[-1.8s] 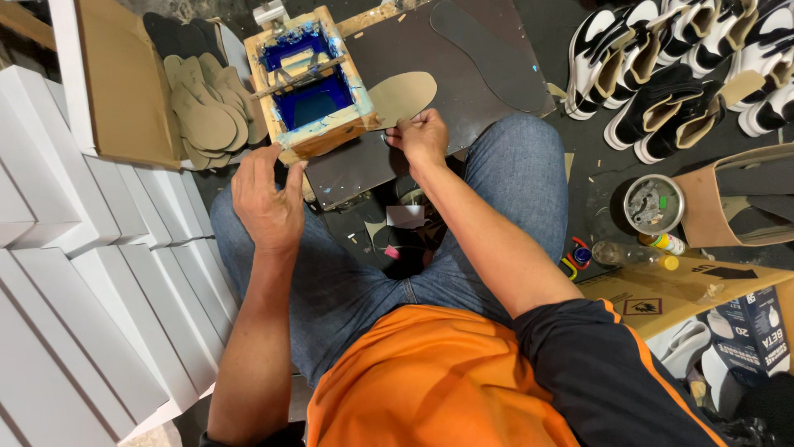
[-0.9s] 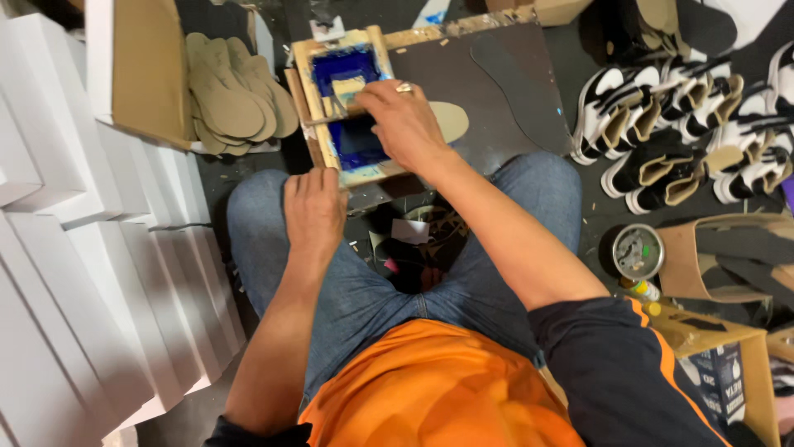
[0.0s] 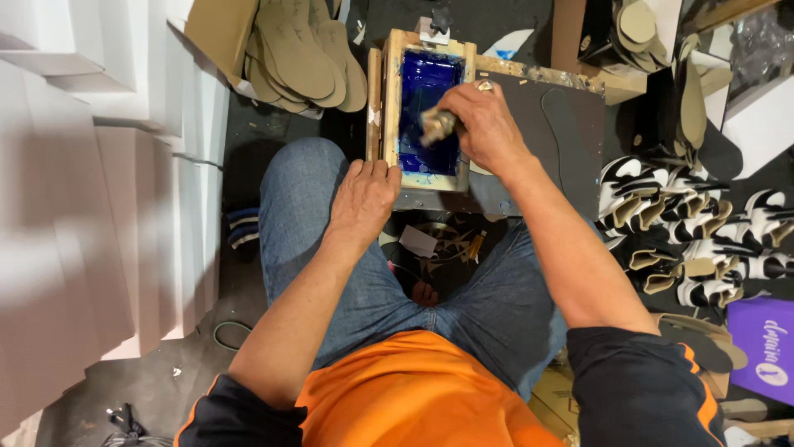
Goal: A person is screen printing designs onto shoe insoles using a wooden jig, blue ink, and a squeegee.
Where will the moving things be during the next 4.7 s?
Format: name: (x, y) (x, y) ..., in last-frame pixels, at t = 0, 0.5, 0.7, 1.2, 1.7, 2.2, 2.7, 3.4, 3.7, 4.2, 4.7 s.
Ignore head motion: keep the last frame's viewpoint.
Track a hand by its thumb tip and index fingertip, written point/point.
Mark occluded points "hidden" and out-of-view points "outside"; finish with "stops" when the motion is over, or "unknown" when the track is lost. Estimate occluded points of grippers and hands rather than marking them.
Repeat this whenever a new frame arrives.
wooden screen printing frame with blue ink: (429, 112) (428, 108) (430, 107) (428, 113) (438, 105) (445, 109) (442, 110) (444, 111) (458, 109) (465, 96) (463, 98)
small wooden squeegee: (438, 124) (430, 145) (453, 148) (435, 81) (460, 80) stops
tan insole: (479, 165) (479, 165) (479, 165) (479, 165) (491, 151) (528, 137) (615, 127) hidden hidden hidden hidden
tan insole with dark backing: (568, 134) (568, 134) (568, 134) (568, 134) (568, 134) (568, 134) (568, 134) (571, 146) (574, 148) (480, 158) (495, 131)
left hand: (387, 183)/(389, 191) (387, 180)/(387, 191) (376, 185)/(389, 188) (383, 182)/(392, 171) (403, 186)/(399, 162) (402, 195)/(399, 168) (395, 194)/(393, 169) (393, 189)/(392, 166) (412, 188)/(397, 164) (407, 159)/(406, 134) (409, 161)/(402, 140)
right hand: (454, 125)/(441, 121) (420, 133)/(417, 145) (444, 134)/(449, 150) (462, 93)/(446, 81) (494, 167)/(504, 134) (553, 183)/(554, 174) (602, 191)/(604, 189) (569, 191)/(590, 168) (554, 204)/(594, 182) (495, 181)/(487, 170) (495, 154)/(480, 151)

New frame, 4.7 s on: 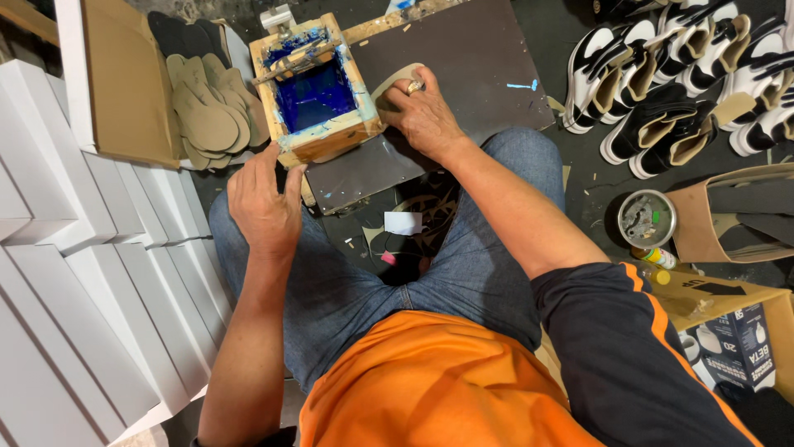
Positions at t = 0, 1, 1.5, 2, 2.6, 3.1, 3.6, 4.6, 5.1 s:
wooden screen printing frame with blue ink: (314, 89) (313, 91) (322, 109) (317, 111) (321, 111) (316, 114) (314, 113) (325, 114) (326, 112)
small wooden squeegee: (301, 58) (301, 58) (311, 85) (328, 121) (340, 141) (326, 145) (311, 104) (319, 101) (319, 101)
tan insole with dark backing: (388, 94) (386, 100) (399, 109) (399, 109) (399, 109) (399, 109) (399, 109) (447, 78) (459, 60)
left hand: (302, 169)/(277, 157) (304, 173)/(279, 160) (326, 204)/(310, 185) (311, 194)/(310, 191) (317, 197)/(318, 194) (309, 196)/(310, 194) (302, 197)/(301, 180) (329, 208)/(306, 178) (410, 259)/(390, 228)
right hand: (402, 116)/(385, 121) (399, 124)/(385, 130) (339, 124)/(315, 95) (342, 105)/(337, 118) (325, 129)/(335, 127) (316, 142)/(321, 140) (329, 125)/(310, 99) (506, 106)/(506, 95) (511, 94)/(508, 94)

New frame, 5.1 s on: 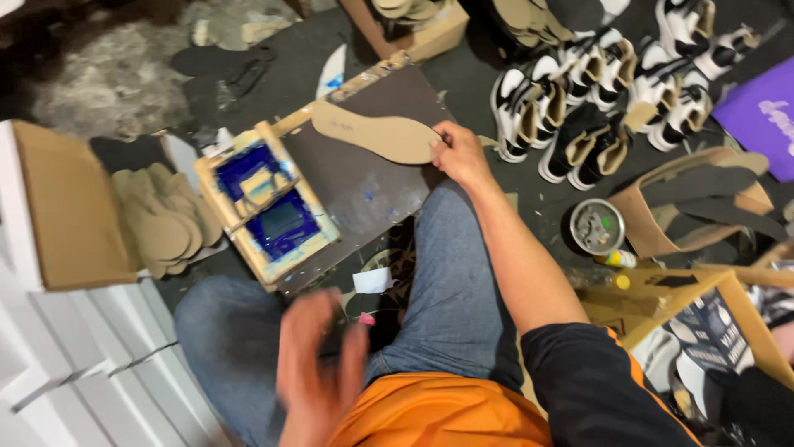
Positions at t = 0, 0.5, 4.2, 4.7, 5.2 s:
tan insole with dark backing: (378, 133) (511, 24) hidden hidden hidden
left hand: (360, 338)/(332, 315) (533, 367)/(530, 344) unknown
right hand: (435, 150)/(431, 151) (522, 47)/(534, 33) (456, 314)/(456, 318) (477, 331)/(469, 327) (475, 340)/(462, 334)

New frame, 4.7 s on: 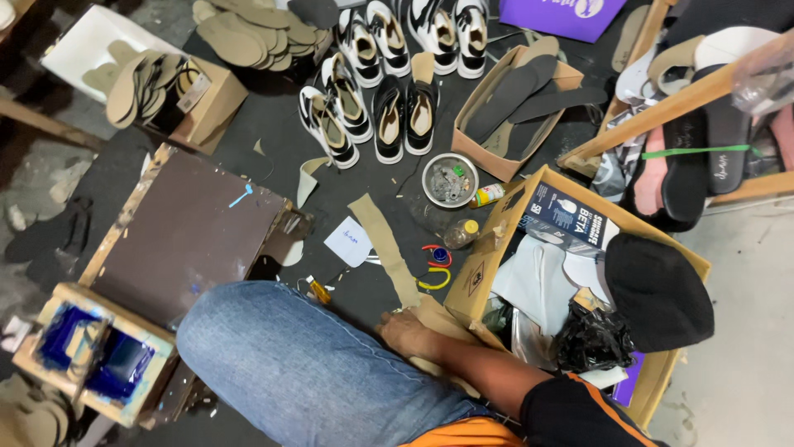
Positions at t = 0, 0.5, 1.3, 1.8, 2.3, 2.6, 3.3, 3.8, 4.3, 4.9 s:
tan insole with dark backing: (403, 214) (403, 214) (403, 214) (403, 214) (403, 214) (388, 220) (262, 217) (67, 355) (71, 370) (72, 364)
right hand: (387, 343)/(383, 341) (394, 350)/(386, 348) (400, 351)/(392, 349) (398, 354)/(398, 346) (399, 273)/(414, 242) (397, 258)/(389, 249) (242, 217)/(238, 250) outside/(17, 377) (55, 341)/(67, 351) (1, 340)/(34, 342)

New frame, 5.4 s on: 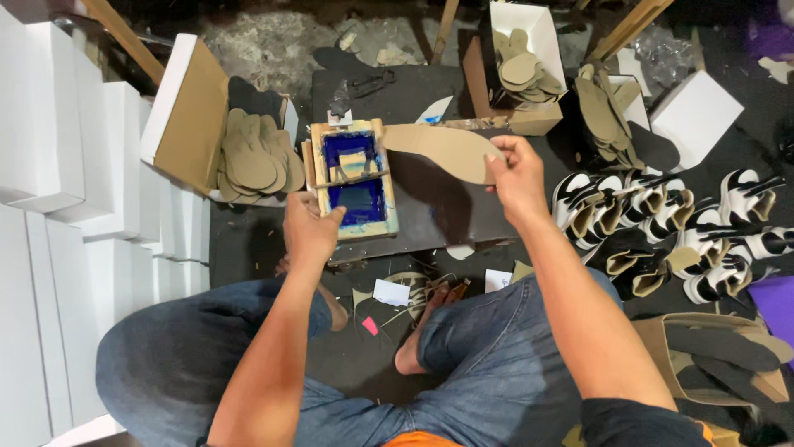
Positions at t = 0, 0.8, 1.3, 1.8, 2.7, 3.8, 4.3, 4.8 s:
wooden screen printing frame with blue ink: (354, 180) (348, 172) (349, 159) (347, 158) (347, 159) (350, 180) stops
small wooden squeegee: (354, 168) (354, 168) (354, 168) (354, 168) (354, 168) (355, 192) (350, 207) (365, 203)
tan insole with dark backing: (443, 150) (416, 183) (406, 187) (378, 203) (380, 208) (401, 209) stops
left hand: (339, 218)/(313, 209) (330, 240)/(310, 223) (323, 219)/(309, 201) (324, 220)/(313, 204) (322, 223)/(311, 206) (339, 245)/(318, 238) stops
right hand: (492, 162)/(496, 151) (447, 175)/(441, 166) (409, 213)/(412, 176) (402, 214)/(402, 182) (401, 221)/(404, 190) (367, 182)/(347, 182) (330, 202)/(332, 203) (350, 189)/(362, 201)

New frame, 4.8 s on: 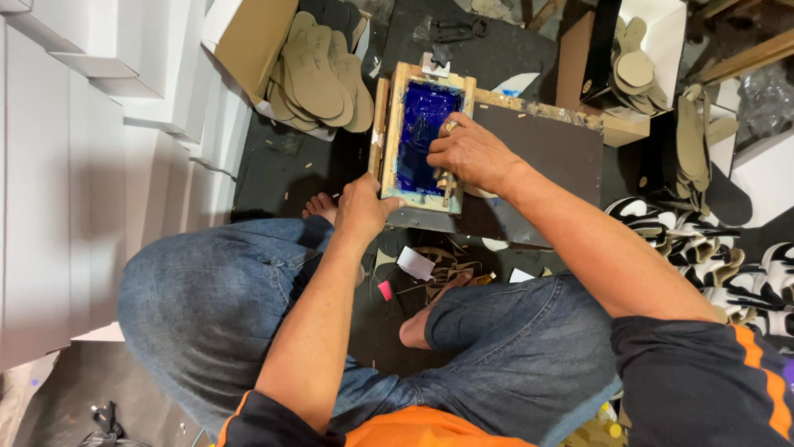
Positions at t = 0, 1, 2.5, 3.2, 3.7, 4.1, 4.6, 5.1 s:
small wooden squeegee: (445, 174) (433, 136) stops
tan insole with dark backing: (479, 191) (479, 191) (506, 117) (685, 53) (654, 61) stops
left hand: (405, 211)/(379, 194) (394, 219)/(381, 202) (390, 216)/(373, 196) (381, 217)/(355, 206) (364, 210)/(349, 196) (356, 106)/(340, 97) (368, 40)/(354, 25) (413, 33)/(410, 7)
right hand: (436, 155)/(445, 171) (463, 149)/(475, 122) (563, 160)/(561, 144) (728, 100)/(720, 109) (606, 156)/(607, 143) (558, 179)/(557, 165) (522, 162)/(520, 147) (526, 152)/(520, 127)

